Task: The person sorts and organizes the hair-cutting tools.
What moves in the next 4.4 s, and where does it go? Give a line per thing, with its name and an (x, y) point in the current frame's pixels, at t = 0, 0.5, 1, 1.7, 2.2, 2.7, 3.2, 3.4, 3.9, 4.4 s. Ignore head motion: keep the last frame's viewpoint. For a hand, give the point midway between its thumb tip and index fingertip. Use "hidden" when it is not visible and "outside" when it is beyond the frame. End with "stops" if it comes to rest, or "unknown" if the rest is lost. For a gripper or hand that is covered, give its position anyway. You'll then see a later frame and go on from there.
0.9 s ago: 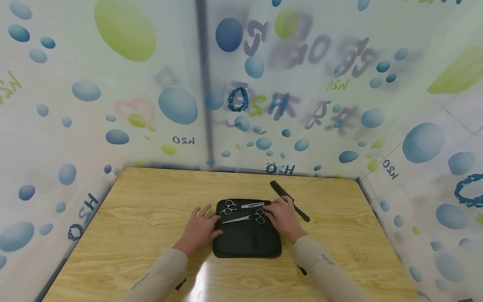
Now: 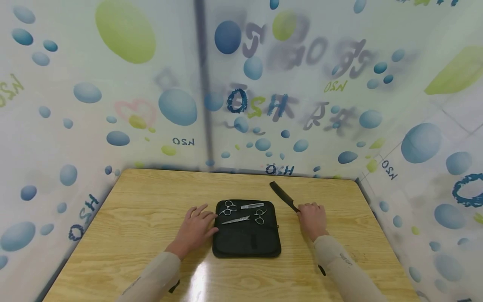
black comb: (288, 200) (288, 201) (287, 202) (285, 203) (276, 198) (249, 205) (240, 213) (241, 214) (239, 214) (217, 226)
left hand: (213, 223) (214, 223) (213, 223) (214, 222) (217, 217) (223, 214) (227, 218) (227, 219) (224, 220) (211, 225)
right hand: (295, 212) (297, 216) (297, 214) (294, 215) (285, 210) (264, 214) (251, 224) (249, 225) (247, 224) (262, 218)

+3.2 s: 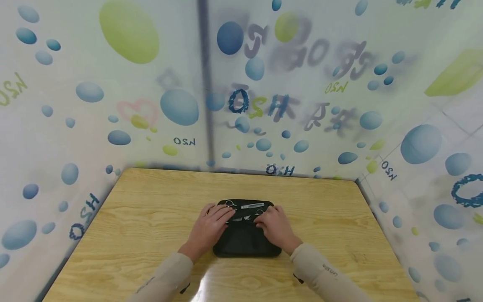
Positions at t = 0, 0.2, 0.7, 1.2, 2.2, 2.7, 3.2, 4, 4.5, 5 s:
black comb: (241, 213) (242, 213) (240, 214) (218, 225) (224, 240) (227, 241) (237, 244) (246, 245) stops
left hand: (228, 218) (228, 219) (225, 220) (212, 225) (213, 233) (216, 235) (225, 239) (236, 241) (239, 241) (222, 238)
right hand: (252, 224) (250, 225) (248, 224) (262, 218) unknown

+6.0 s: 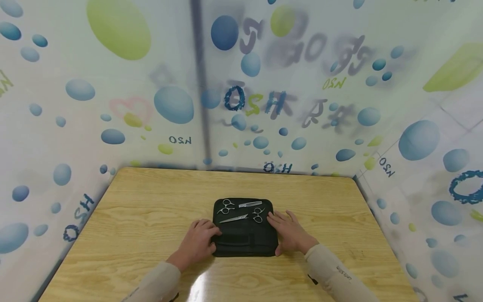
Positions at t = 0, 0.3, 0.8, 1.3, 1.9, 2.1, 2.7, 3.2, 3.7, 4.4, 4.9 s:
left hand: (212, 240) (213, 241) (214, 241) (215, 239) (206, 213) (207, 210) (211, 210) (210, 209) (211, 208) (209, 203) (209, 209)
right hand: (267, 237) (267, 236) (267, 236) (266, 232) (271, 210) (269, 210) (267, 211) (269, 210) (270, 204) (270, 199) (270, 206)

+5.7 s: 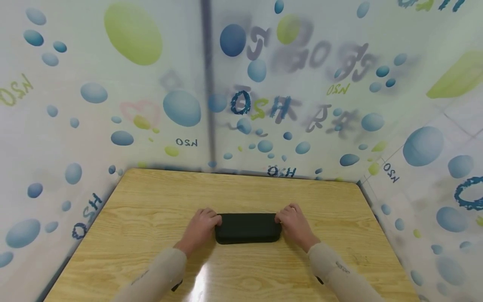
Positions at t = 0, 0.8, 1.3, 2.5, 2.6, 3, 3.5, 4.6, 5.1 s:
left hand: (212, 224) (232, 227) stops
right hand: (276, 221) (277, 216) (275, 218) (279, 221) (280, 222) (283, 225) (284, 230) (282, 241) (278, 246)

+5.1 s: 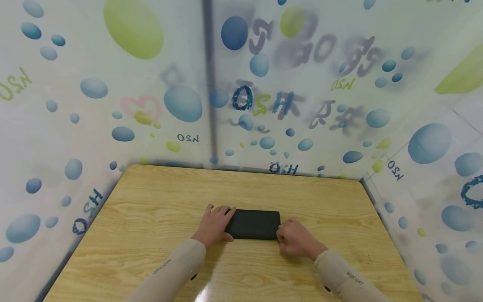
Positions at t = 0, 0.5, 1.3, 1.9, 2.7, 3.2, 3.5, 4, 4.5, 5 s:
right hand: (280, 243) (274, 246) (264, 245) (253, 246) (245, 245) stops

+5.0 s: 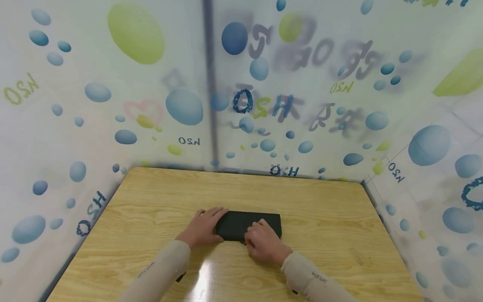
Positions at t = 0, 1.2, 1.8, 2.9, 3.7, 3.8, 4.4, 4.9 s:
black zippered tool case: (248, 226) (248, 226) (249, 226) (248, 216) (243, 215) stops
left hand: (223, 225) (223, 227) (223, 227) (231, 232) (240, 224) stops
right hand: (245, 245) (238, 248) (235, 247) (250, 239) (263, 227) (264, 227) (265, 236) (262, 244)

